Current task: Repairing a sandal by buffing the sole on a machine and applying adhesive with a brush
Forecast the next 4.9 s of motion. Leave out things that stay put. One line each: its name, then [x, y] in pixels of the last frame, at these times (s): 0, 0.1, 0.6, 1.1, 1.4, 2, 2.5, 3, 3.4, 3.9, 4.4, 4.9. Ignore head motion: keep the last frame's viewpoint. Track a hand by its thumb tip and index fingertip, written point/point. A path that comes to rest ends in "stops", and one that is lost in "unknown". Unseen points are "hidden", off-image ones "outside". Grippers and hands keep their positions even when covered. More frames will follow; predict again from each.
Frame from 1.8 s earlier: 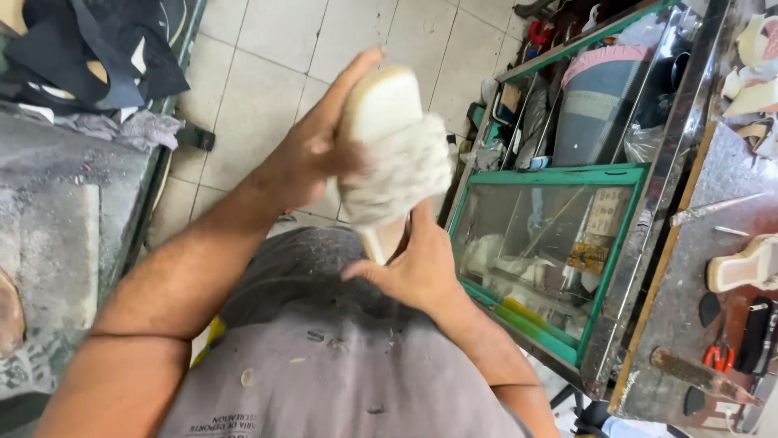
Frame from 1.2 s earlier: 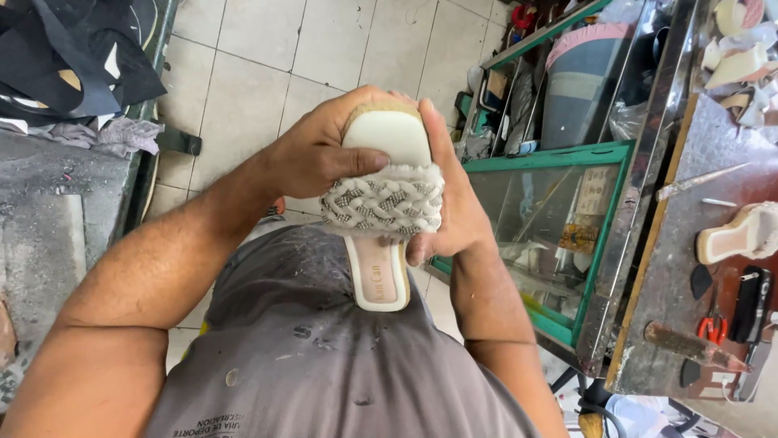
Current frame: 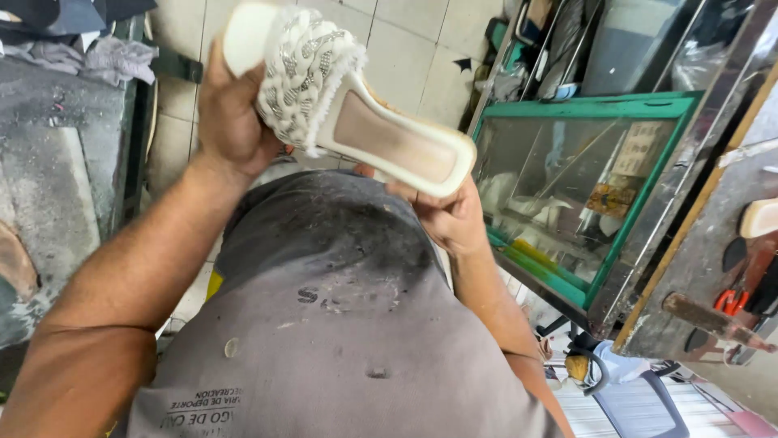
white sandal with braided strap: [346, 107] [381, 108] [415, 133] [408, 150] [384, 133] [402, 125] [399, 143] [400, 155] [392, 168] [369, 152] [359, 160] [360, 163]
left hand: [277, 68]/[262, 22] [315, 96]/[307, 51] [422, 80]/outside [415, 76]/[436, 24] [378, 55]/[377, 5] [378, 142]/outside [371, 139]/[407, 17] [391, 97]/[426, 5] [411, 144]/[448, 27] [381, 2]/outside [363, 46]/[399, 23] [344, 179]/[388, 19]
right hand: [419, 220]/[429, 142] [444, 151]/[455, 126] [439, 105]/[489, 30] [442, 136]/[487, 15] [439, 128]/[379, 76] [442, 125]/[414, 118] [431, 150]/[390, 133] [435, 153]/[398, 134] [426, 169]/[385, 155] [368, 230]/[395, 117] [315, 255]/[356, 157] [326, 252]/[365, 149]

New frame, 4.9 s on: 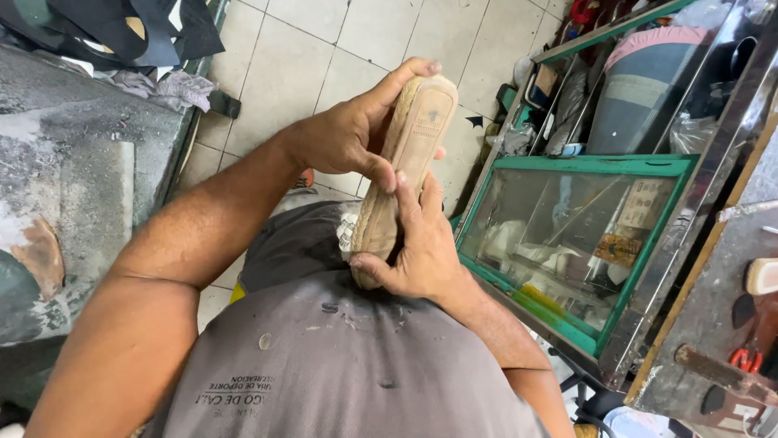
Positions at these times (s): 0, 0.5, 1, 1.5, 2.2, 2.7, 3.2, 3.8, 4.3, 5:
white sandal with braided strap: [399, 183] [377, 167] [368, 154] [377, 163] [376, 120] [395, 141] [374, 160] [368, 159] [377, 161] [390, 168]
left hand: [389, 190]/[434, 69] [372, 135]/[382, 63] [364, 90]/[366, 51] [392, 109]/[393, 80] [331, 51]/[302, 24] [359, 91]/[304, 25] [432, 203]/[449, 161] [425, 192]/[455, 149] [431, 196]/[455, 134] [435, 207]/[448, 126]
right hand: [356, 261]/[402, 172] [378, 261]/[404, 177] [382, 246]/[417, 179] [372, 257]/[405, 155] [408, 204]/[464, 136] [430, 218]/[472, 137] [475, 174]/[446, 198] [475, 168]/[465, 196] [476, 165]/[442, 170] [467, 182]/[454, 147]

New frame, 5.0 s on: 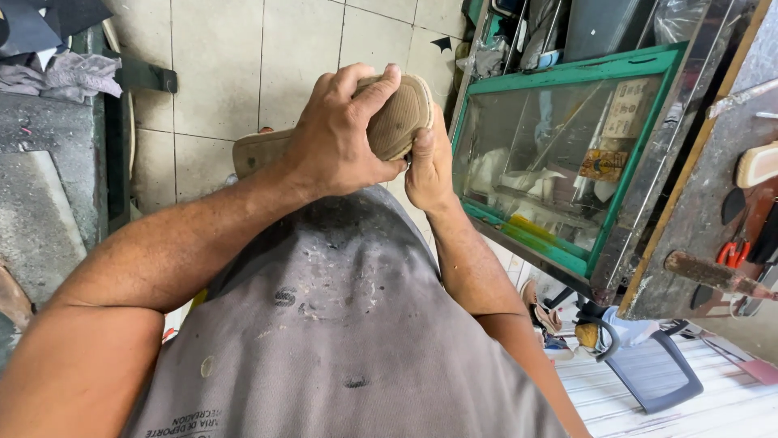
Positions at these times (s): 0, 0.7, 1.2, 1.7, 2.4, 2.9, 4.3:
white sandal with braided strap: [340, 131] [435, 112] [395, 161] [426, 208] [418, 186] [420, 171] [398, 179]
left hand: [401, 165]/[397, 67] [446, 99]/outside [399, 123]/outside [456, 202]/[491, 80] [460, 96]/[492, 67] [413, 170]/[399, 77] [425, 201]/[444, 93]
right hand: [430, 133]/[410, 91] [556, 48]/outside [450, 232]/[483, 68] [450, 235]/[501, 95] [503, 145]/[501, 65] [497, 118]/[479, 49] [420, 185]/[424, 64]

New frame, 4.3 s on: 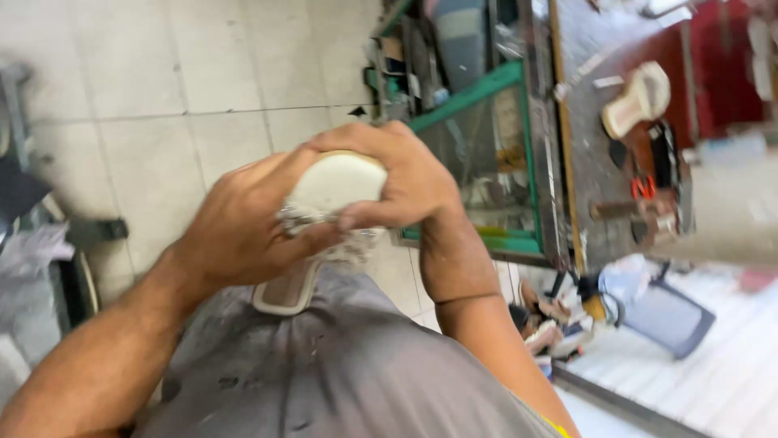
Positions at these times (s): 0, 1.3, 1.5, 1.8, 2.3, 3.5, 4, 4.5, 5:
white sandal with braided strap: [322, 225] [492, 72] [563, 26] outside [656, 34] hidden hidden hidden hidden
white sandal with braided strap: [636, 100] [636, 100] [636, 100] [636, 100] [655, 85] hidden hidden hidden hidden
long wooden glue brush: [586, 66] [586, 66] [586, 66] [586, 66] [586, 66] [586, 66] [580, 52] [551, 54] [551, 54]
left hand: [345, 232]/[333, 158] [469, 117]/[473, 82] [531, 69]/[545, 39] [613, 1]/outside [657, 32]/[659, 28] [637, 17]/[619, 0] [562, 2]/outside [529, 3]/outside [519, 39]/[538, 35]
right hand: [337, 223]/[312, 145] [513, 143]/[534, 133] [576, 121]/[609, 119] [593, 107]/[624, 111] [612, 102]/[633, 120] [558, 77]/[575, 89] [571, 55]/[577, 57] [581, 81]/[591, 79] [581, 97]/[589, 88]

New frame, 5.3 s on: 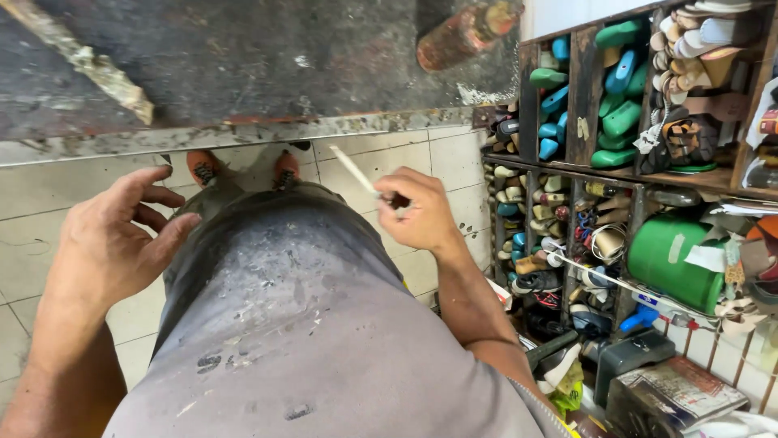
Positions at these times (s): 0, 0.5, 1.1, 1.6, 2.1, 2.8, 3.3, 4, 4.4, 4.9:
brown crusted glue bottle with nozzle: [466, 34] [466, 34] [466, 34] [466, 34] [466, 34] [466, 34] [466, 34] outside outside hidden
left hand: [191, 223]/[169, 176] [270, 268]/[261, 221] [266, 333]/[248, 297] [350, 261]/[327, 228] [367, 234]/[352, 196] [332, 221]/[331, 179] [323, 228]/[309, 188] [297, 266]/[268, 237] [275, 278]/[243, 249] [329, 224]/[325, 187]
right hand: [382, 200]/[374, 191] [473, 143]/[470, 140] [445, 116]/[452, 120] [456, 118]/[470, 117] [478, 118]/[487, 122] [470, 108]/[484, 120] [467, 87]/[523, 39] outside outside [443, 211]/[440, 193]

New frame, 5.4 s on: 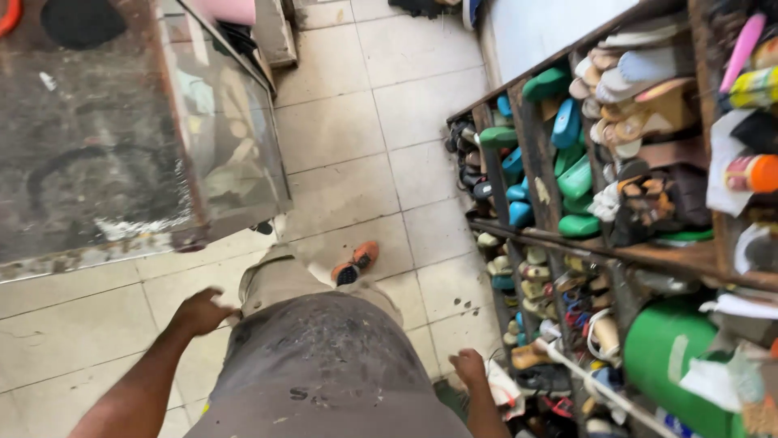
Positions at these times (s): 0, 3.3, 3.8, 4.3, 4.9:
right hand: [449, 354]/[455, 353] outside outside outside outside

